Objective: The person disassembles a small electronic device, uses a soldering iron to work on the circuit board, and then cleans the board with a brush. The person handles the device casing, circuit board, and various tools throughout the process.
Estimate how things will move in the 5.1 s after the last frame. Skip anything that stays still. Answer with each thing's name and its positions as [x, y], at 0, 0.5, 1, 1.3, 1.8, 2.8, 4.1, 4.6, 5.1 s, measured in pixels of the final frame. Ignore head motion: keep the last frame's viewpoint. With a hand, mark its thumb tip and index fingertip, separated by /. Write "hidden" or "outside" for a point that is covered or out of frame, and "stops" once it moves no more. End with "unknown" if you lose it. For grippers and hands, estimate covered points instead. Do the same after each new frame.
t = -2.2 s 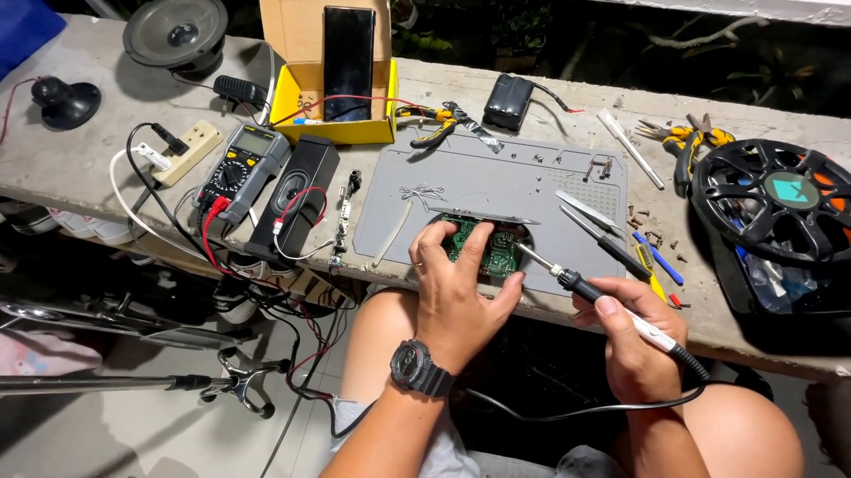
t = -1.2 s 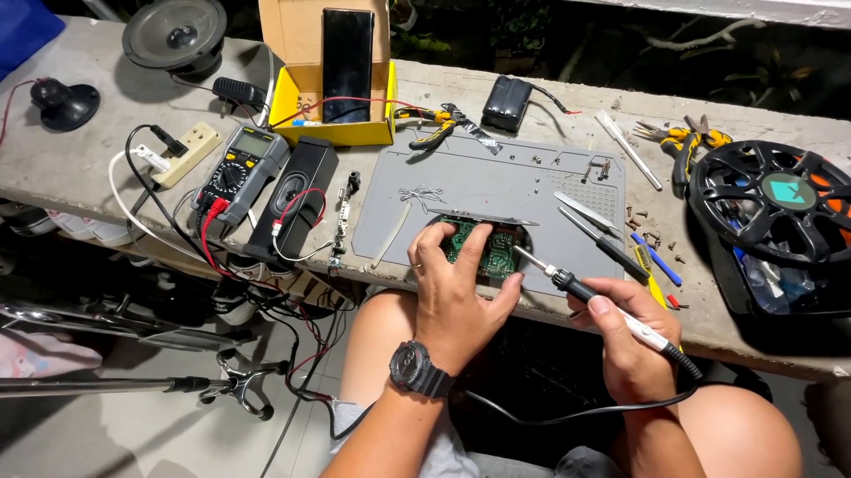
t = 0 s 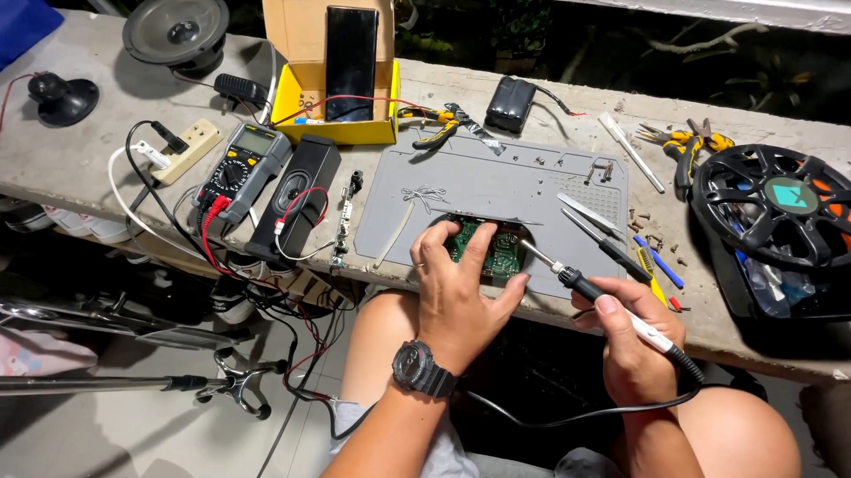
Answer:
black and white soldering iron: [605, 301] [602, 302] [612, 309] [604, 303] [602, 301] [603, 303] [620, 309] [622, 311] [629, 312]
right hand: [602, 299]/[590, 282] [597, 297]/[589, 281] [606, 300]/[594, 284] [601, 296]/[589, 281] [599, 296]/[587, 280] [601, 295]/[586, 280] [625, 311]/[609, 289] [627, 312]/[611, 290] [636, 315]/[632, 282]

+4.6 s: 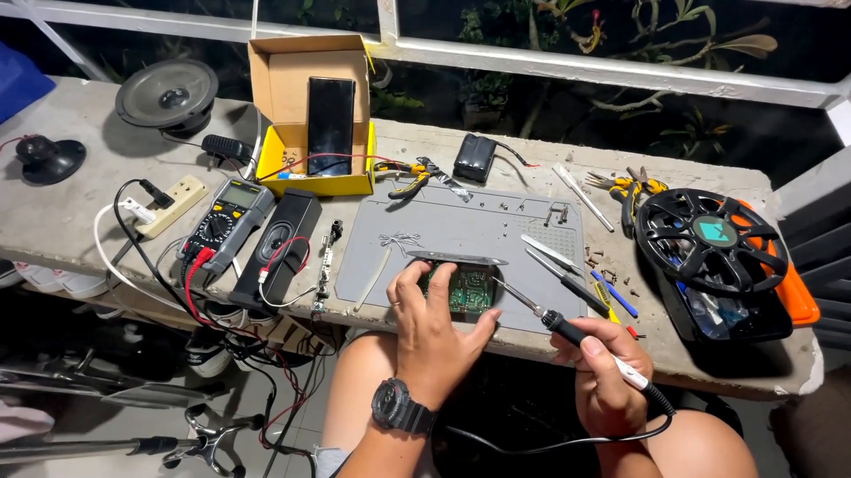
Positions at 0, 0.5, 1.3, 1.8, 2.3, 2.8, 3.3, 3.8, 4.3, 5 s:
black and white soldering iron: [585, 343] [590, 343] [131, 343] [79, 232] [111, 231] stops
green circuit board: [460, 291] [461, 288] [451, 288] [451, 288] [451, 288] [451, 288] [460, 287] [462, 287] [447, 297] [423, 286]
black oval faceplate: [457, 259] [458, 257] [451, 258] [451, 258] [451, 258] [451, 258] [459, 260] [466, 252] [495, 231] [487, 246]
left hand: [495, 309]/[450, 267] [496, 311]/[447, 265] [135, 369]/[147, 349] [77, 241]/[89, 239] [112, 228]/[119, 239] [102, 281]/[76, 271] [505, 309]/[409, 262] [495, 302]/[421, 259] [486, 316]/[398, 263] [449, 332]/[369, 250]
right hand: [588, 343]/[572, 323] [595, 345]/[590, 315] [174, 426]/[117, 374] [270, 369]/[250, 331] [290, 354]/[270, 340] [413, 352]/[402, 331] [511, 277]/[499, 257] [513, 259]/[506, 253] [537, 259]/[535, 253] [530, 270]/[528, 268]

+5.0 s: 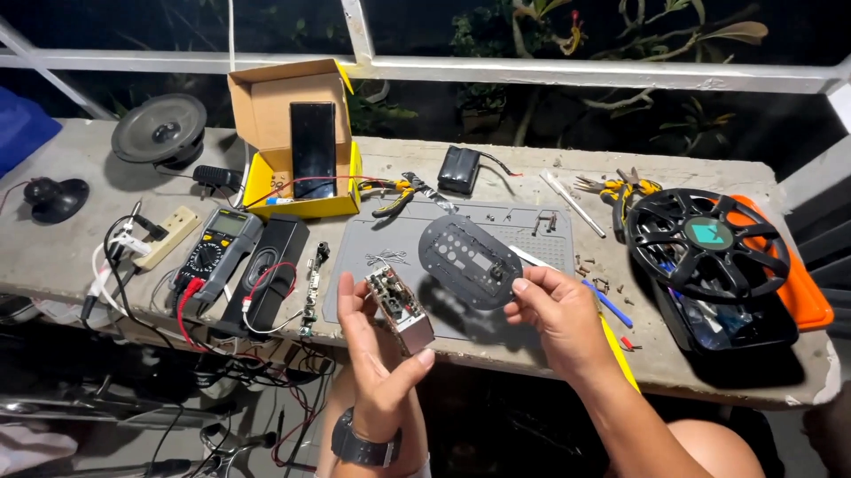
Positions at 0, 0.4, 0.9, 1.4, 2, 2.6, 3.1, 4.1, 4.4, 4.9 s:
green circuit board: [400, 309] [409, 324] [445, 331] [460, 340] [447, 325] [468, 326] [450, 428] stops
black oval faceplate: [469, 263] [469, 267] [460, 279] [456, 285] stops
left hand: [424, 358]/[345, 276] [416, 389]/[393, 272] [467, 375]/[398, 281] [483, 380]/[409, 291] [492, 359]/[388, 307] [458, 372]/[399, 295] outside/[438, 377] [485, 474]/[426, 356] [484, 475]/[425, 356] [494, 475]/[426, 357]
right hand: [515, 284]/[514, 282] [509, 286]/[505, 285] [499, 297]/[499, 283] [506, 298]/[501, 292] [487, 361]/[487, 322] [512, 351]/[535, 290] [487, 397]/[462, 341] [482, 381]/[463, 371] [479, 391]/[463, 394] [469, 406]/[454, 396]

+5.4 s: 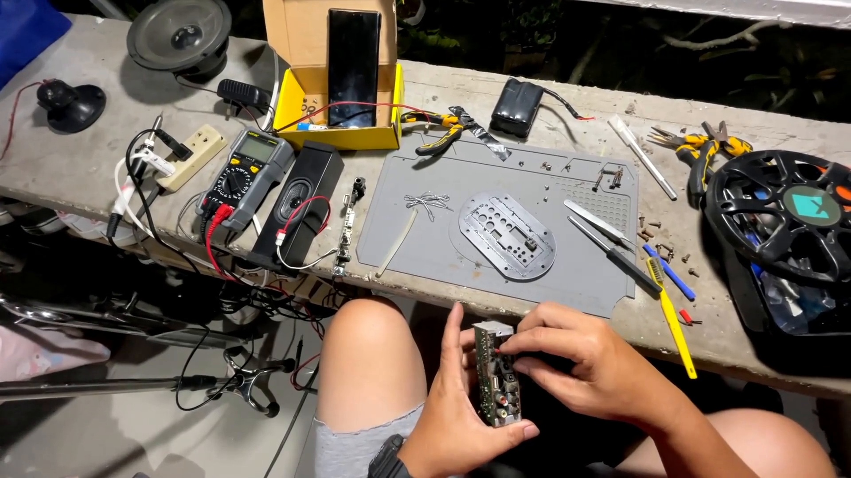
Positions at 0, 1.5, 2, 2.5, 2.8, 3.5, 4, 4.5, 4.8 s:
small yellow brush: [673, 319] [673, 319] [673, 319] [673, 319] [666, 299] [675, 299] [702, 281] [630, 307] [591, 323]
left hand: [534, 428]/[454, 306] [492, 427]/[471, 305] [493, 433]/[486, 316] [524, 421]/[460, 303] [540, 425]/[483, 308] [545, 429]/[498, 309] [545, 431]/[492, 311] stops
right hand: [518, 365]/[502, 354] [526, 376]/[518, 363] [543, 390]/[532, 380] [693, 260]/[672, 242] [669, 322]/[680, 317] [672, 317]/[687, 306] [710, 297]/[710, 266] [631, 310]/[616, 294] [597, 327]/[576, 310]

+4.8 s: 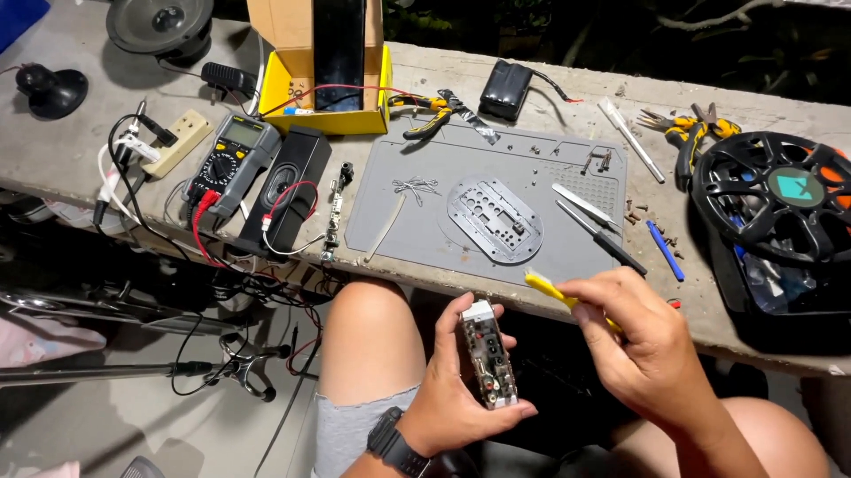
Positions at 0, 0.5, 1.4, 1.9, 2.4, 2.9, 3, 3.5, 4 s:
small yellow brush: [574, 304] [541, 392] [543, 384] [573, 382] [545, 396] [572, 385] [553, 397] [571, 381] [555, 390]
left hand: [532, 411]/[475, 298] [523, 388]/[469, 305] [521, 391]/[461, 300] [518, 413]/[473, 296] [521, 435]/[498, 308] [520, 435]/[497, 310] [521, 436]/[497, 310] [510, 419]/[481, 297] [511, 435]/[491, 303]
right hand: [581, 308]/[561, 292] [546, 394]/[532, 382] [546, 391]/[531, 373] [584, 390]/[563, 379] [552, 399]/[535, 391] [572, 390]/[561, 377] [550, 401]/[536, 385] [575, 390]/[563, 373] [550, 393]/[538, 380]

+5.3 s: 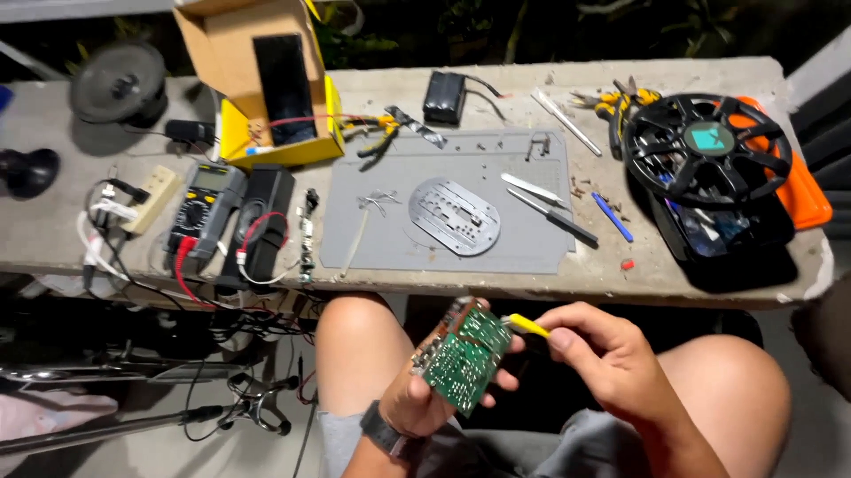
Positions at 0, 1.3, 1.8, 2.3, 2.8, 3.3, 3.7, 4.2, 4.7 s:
green circuit board: [463, 356] [439, 333] [439, 332] [449, 334] [461, 351] [470, 363] [472, 368] [475, 377] [481, 396]
small yellow brush: [548, 335] [488, 400] [522, 345] [510, 365] [517, 374] [516, 392] [523, 391] [530, 369] [552, 345]
left hand: [420, 388]/[484, 306] [391, 361]/[453, 288] [407, 366]/[442, 285] [423, 377]/[449, 289] [442, 409]/[451, 301] [466, 434]/[454, 312] [453, 442]/[461, 312] [450, 443]/[474, 322] [441, 455]/[493, 341]
right hand: [554, 335]/[537, 331] [495, 406]/[477, 397] [520, 353]/[512, 339] [509, 371]/[501, 357] [516, 379]/[512, 365] [511, 399]/[508, 384] [519, 398]/[516, 383] [524, 374]/[521, 359] [548, 352]/[544, 339]

